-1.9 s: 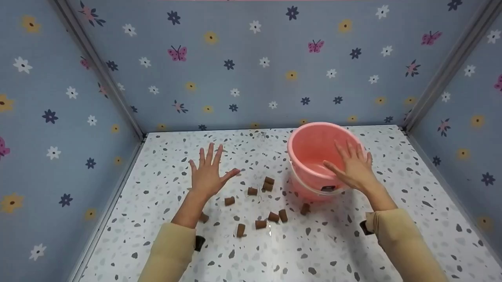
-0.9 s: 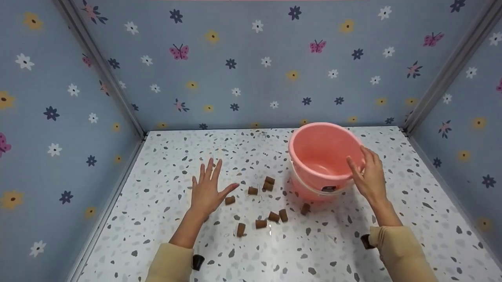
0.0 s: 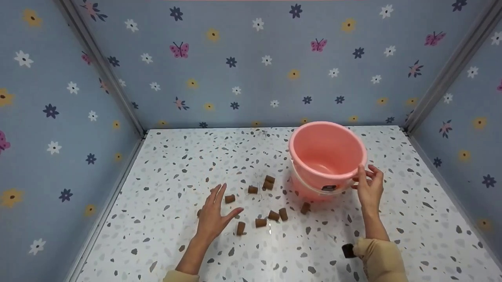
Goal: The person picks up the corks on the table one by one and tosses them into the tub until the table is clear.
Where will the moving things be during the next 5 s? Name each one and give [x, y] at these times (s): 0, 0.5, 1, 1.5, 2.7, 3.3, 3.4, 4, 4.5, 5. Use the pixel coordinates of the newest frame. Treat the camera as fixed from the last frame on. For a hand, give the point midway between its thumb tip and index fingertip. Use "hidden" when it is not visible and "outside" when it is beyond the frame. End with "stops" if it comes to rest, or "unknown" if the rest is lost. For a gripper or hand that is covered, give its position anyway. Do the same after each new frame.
brown cork: [241, 228] [241, 228] [241, 228] [241, 228] [241, 222] [244, 205] [246, 200] [260, 175] [279, 160] [300, 152]
left hand: [228, 192] [231, 206] [235, 217] [237, 221] [237, 218] [241, 202] [244, 197] [258, 172] [278, 156] [298, 150]

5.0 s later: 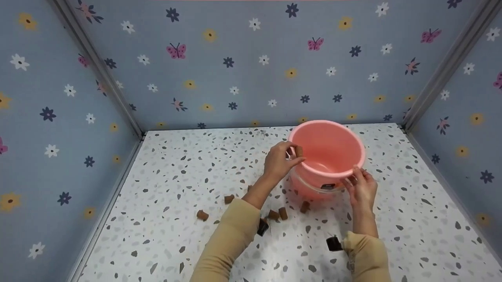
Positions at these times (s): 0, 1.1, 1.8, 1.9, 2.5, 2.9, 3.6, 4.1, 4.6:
brown cork: [299, 151] [326, 168] stops
left hand: [296, 150] [291, 143] [262, 156] [256, 159] [231, 176] [219, 186] [206, 200] [199, 208] [200, 210]

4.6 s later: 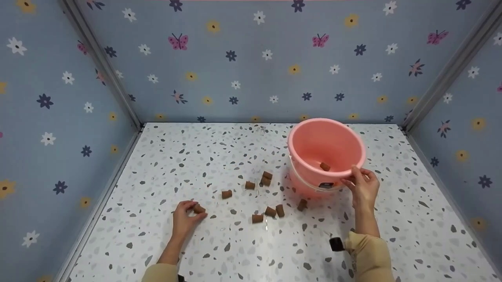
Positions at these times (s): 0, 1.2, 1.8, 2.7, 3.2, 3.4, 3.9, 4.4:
brown cork: [198, 209] [204, 199] [216, 189] [243, 172] [261, 162] [268, 158] [290, 148] [303, 144]
left hand: [197, 204] [201, 193] [213, 184] [242, 167] [260, 157] [268, 153] [288, 143] [302, 141]

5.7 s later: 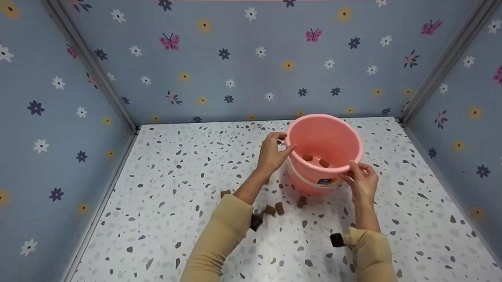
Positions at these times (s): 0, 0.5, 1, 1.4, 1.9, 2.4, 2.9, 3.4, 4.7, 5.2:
brown cork: [259, 217] [259, 217] [259, 217] [259, 217] [259, 217] [259, 217] [257, 217] [257, 216] [264, 181] [274, 169]
left hand: [286, 137] [267, 147] [256, 161] [250, 176] [249, 193] [251, 208] [251, 213] [252, 212] [260, 178] [270, 167]

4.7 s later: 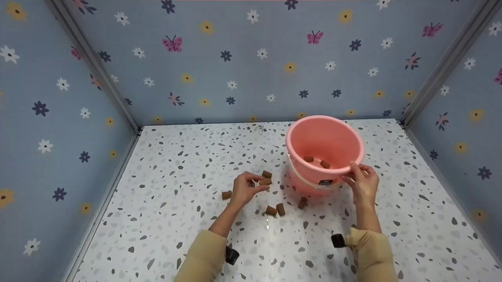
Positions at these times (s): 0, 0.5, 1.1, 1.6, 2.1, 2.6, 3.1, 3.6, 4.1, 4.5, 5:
brown cork: [265, 182] [275, 170] [296, 157] [312, 149] [317, 160] stops
left hand: [261, 179] [272, 168] [291, 154] [306, 147] [308, 141] [302, 138] [286, 141] [274, 153] [268, 170] [267, 183] [266, 196]

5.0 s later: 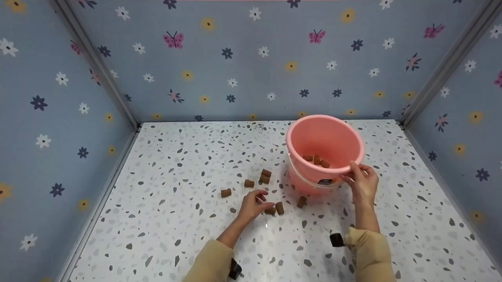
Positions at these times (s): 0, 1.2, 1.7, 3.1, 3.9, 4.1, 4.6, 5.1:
brown cork: [270, 211] [270, 209] [271, 210] [280, 189] [298, 172] [305, 167] [316, 158] [322, 153]
left hand: [265, 194] [265, 205] [265, 205] [274, 185] [293, 169] [299, 165] [309, 155] [316, 151]

